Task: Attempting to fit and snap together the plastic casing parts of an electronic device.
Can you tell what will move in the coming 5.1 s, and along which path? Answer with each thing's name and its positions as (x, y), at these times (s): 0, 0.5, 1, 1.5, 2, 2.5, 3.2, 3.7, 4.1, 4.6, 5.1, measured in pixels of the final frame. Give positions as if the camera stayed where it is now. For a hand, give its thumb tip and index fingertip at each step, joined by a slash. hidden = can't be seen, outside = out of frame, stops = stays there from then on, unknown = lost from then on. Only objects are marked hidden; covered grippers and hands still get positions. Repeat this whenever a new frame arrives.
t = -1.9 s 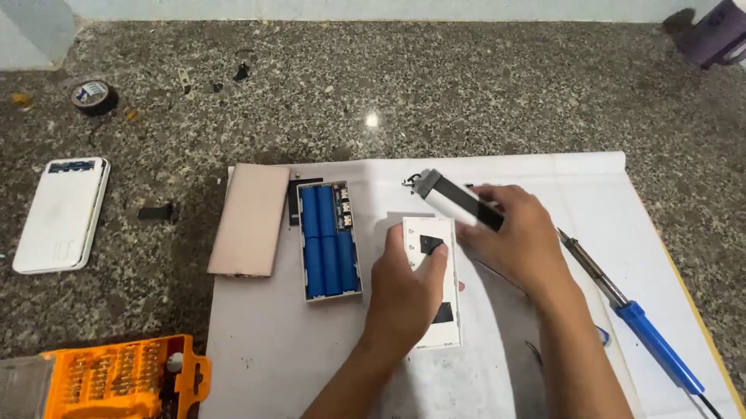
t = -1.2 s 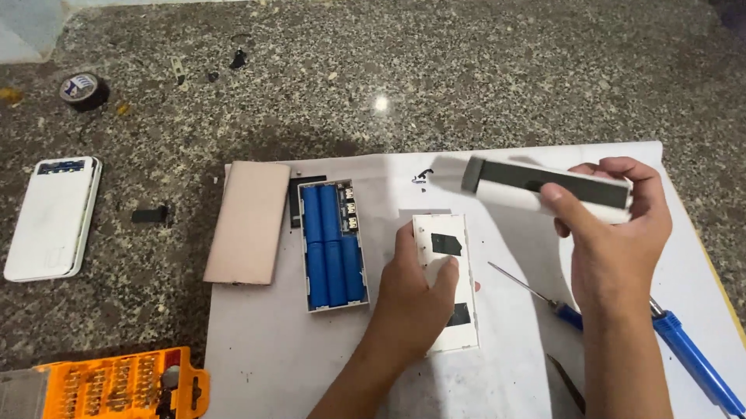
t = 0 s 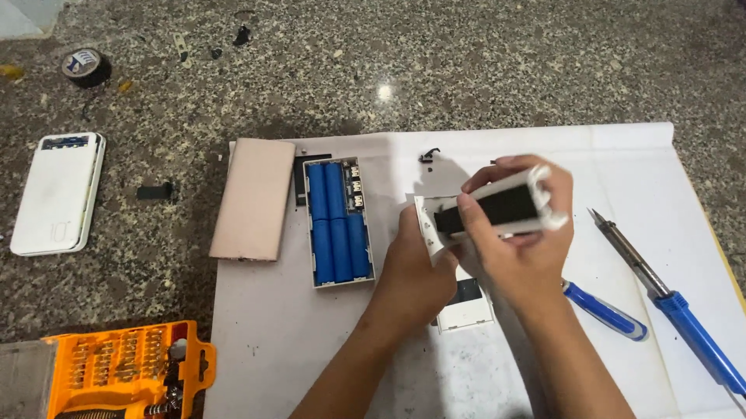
white and black cleaning brush: (497, 207) (496, 205) (507, 194) (490, 202) (499, 197) (497, 201) (500, 193) (499, 194) (488, 199) (488, 189) (501, 185)
right hand: (463, 198)/(505, 169) (465, 192)/(512, 155) (474, 176)/(527, 164) (456, 191)/(506, 172) (467, 188)/(502, 171) (461, 190)/(515, 170) (461, 183)/(514, 167) (459, 186)/(517, 169) (446, 192)/(500, 169) (450, 184)/(500, 168) (473, 171)/(513, 159)

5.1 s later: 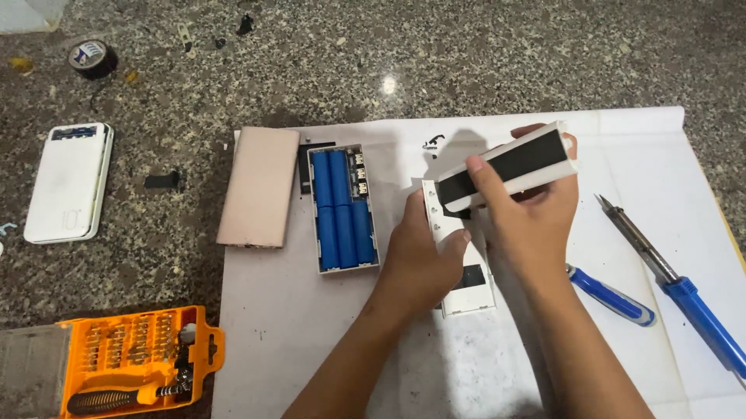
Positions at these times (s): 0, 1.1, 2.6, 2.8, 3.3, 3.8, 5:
white and black cleaning brush: (506, 170) (527, 158) (518, 180) (515, 185) (504, 200) (512, 192) (505, 188)
right hand: (477, 155)/(517, 143) (527, 138)/(535, 134) (493, 164)/(535, 154) (487, 170)/(528, 155) (475, 180)/(511, 168) (482, 172)/(506, 171) (476, 173)/(509, 157)

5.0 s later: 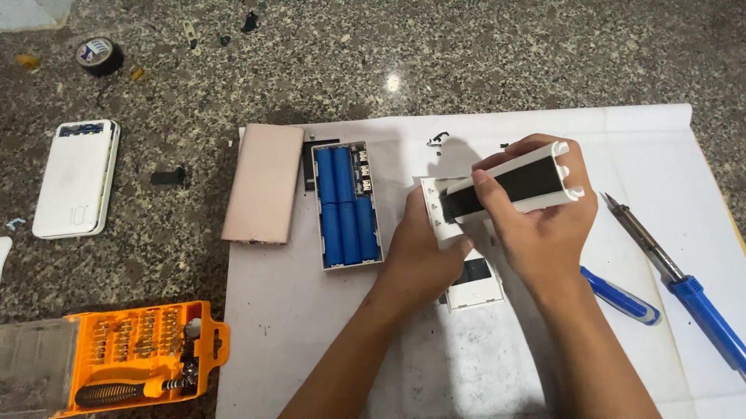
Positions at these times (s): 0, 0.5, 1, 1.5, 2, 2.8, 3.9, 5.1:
white and black cleaning brush: (511, 186) (529, 183) (531, 187) (526, 191) (526, 184) (519, 186) (534, 179) (503, 211)
left hand: (471, 239)/(447, 190) (470, 235)/(448, 196) (470, 228)/(449, 196) (436, 185)/(444, 183) (422, 176)/(450, 197) (463, 216)/(454, 193) (467, 218)/(452, 194) (445, 190)/(446, 192)
right hand: (482, 171)/(515, 155) (500, 166)/(534, 151) (500, 170)/(532, 162) (490, 175)/(523, 169) (500, 161)/(528, 152) (486, 169)/(519, 156) (521, 156)/(530, 150) (463, 199)/(485, 174)

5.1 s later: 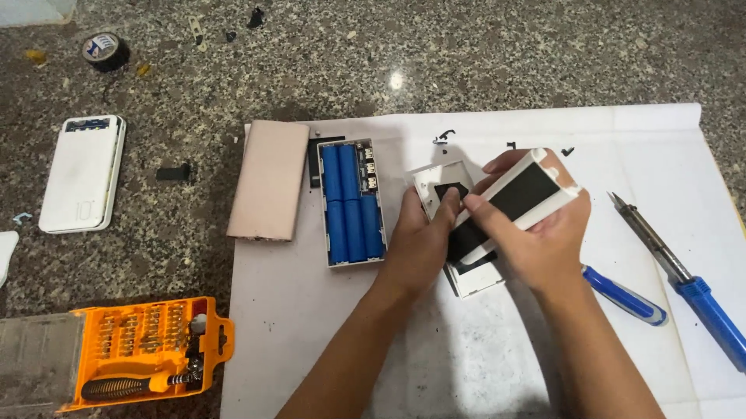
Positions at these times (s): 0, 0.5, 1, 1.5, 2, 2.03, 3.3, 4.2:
white and black cleaning brush: (511, 209) (539, 200) (507, 222) (547, 195) (534, 179) (536, 177) (549, 199) (533, 182)
left hand: (452, 188)/(452, 190) (459, 207)/(448, 196) (454, 208)/(452, 193) (455, 211)/(454, 196) (443, 186)/(456, 186) (442, 185)/(455, 185) (430, 177)/(449, 187) (433, 189)/(448, 213)
right hand: (470, 197)/(492, 172) (504, 185)/(528, 165) (466, 217)/(487, 203) (517, 168)/(549, 170) (507, 155)/(574, 143) (514, 151)/(580, 143) (534, 154)/(582, 157) (528, 154)/(577, 148)

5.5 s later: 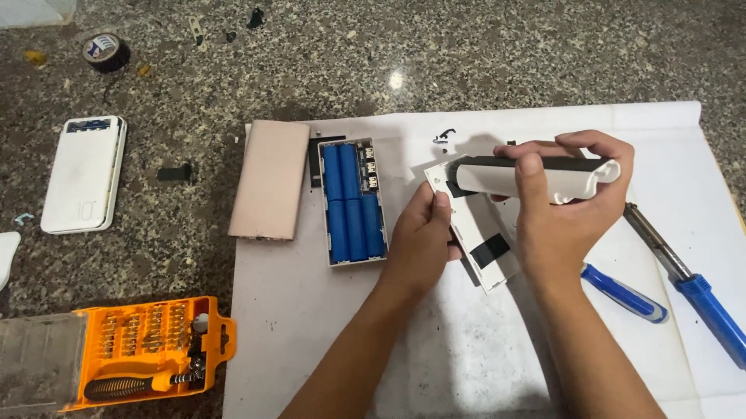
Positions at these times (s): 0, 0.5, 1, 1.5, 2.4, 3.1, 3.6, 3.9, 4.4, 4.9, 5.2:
white plastic casing half with black tape strips: (474, 225) (477, 240) (474, 235) (474, 233) (474, 235) (477, 233) (474, 231) (473, 230) (476, 226) stops
white and black cleaning brush: (532, 178) (548, 189) (561, 195) (519, 188) (519, 223) (521, 229) (527, 219) (527, 220) (533, 221) (541, 215) (544, 215)
left hand: (442, 194)/(455, 213) (447, 199)/(445, 225) (443, 197)/(441, 223) (442, 199)/(458, 208) (443, 197)/(452, 215) (442, 196)/(449, 218) (443, 192)/(449, 218) (442, 194)/(450, 216) (444, 192)/(454, 213) (451, 190)/(457, 213) (451, 191)/(450, 220)
right hand: (529, 144)/(569, 144) (536, 143)/(576, 144) (557, 144)/(591, 154) (517, 157)/(552, 153) (484, 190)/(514, 177) (473, 207)/(499, 195) (482, 188)/(520, 181) (482, 188)/(524, 175) (495, 186)/(546, 177) (513, 168)/(560, 172) (520, 166)/(570, 174)

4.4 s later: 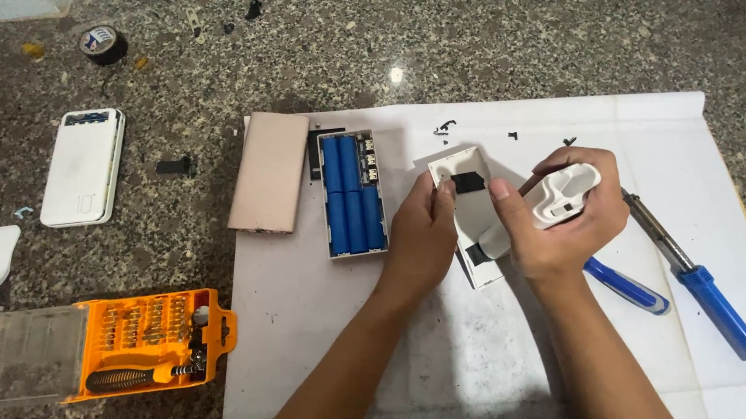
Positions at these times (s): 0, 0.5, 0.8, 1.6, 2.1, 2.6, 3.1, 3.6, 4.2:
white and black cleaning brush: (535, 213) (543, 207) (547, 207) (548, 183) (542, 172) (529, 180) (535, 177) (540, 176) (541, 180)
left hand: (446, 185)/(455, 206) (452, 183)/(459, 206) (452, 184)/(451, 213) (443, 189)/(452, 210) (444, 189)/(457, 205) (445, 191)/(453, 207) (447, 201)/(462, 191) (450, 199)/(463, 192) (455, 199)/(472, 186)
right hand: (497, 178)/(549, 168) (515, 160)/(563, 164) (523, 157)/(573, 165) (521, 168)/(543, 152) (550, 158)/(559, 131) (497, 180)/(526, 153) (508, 176)/(529, 151) (519, 168)/(536, 147) (517, 176)/(538, 150)

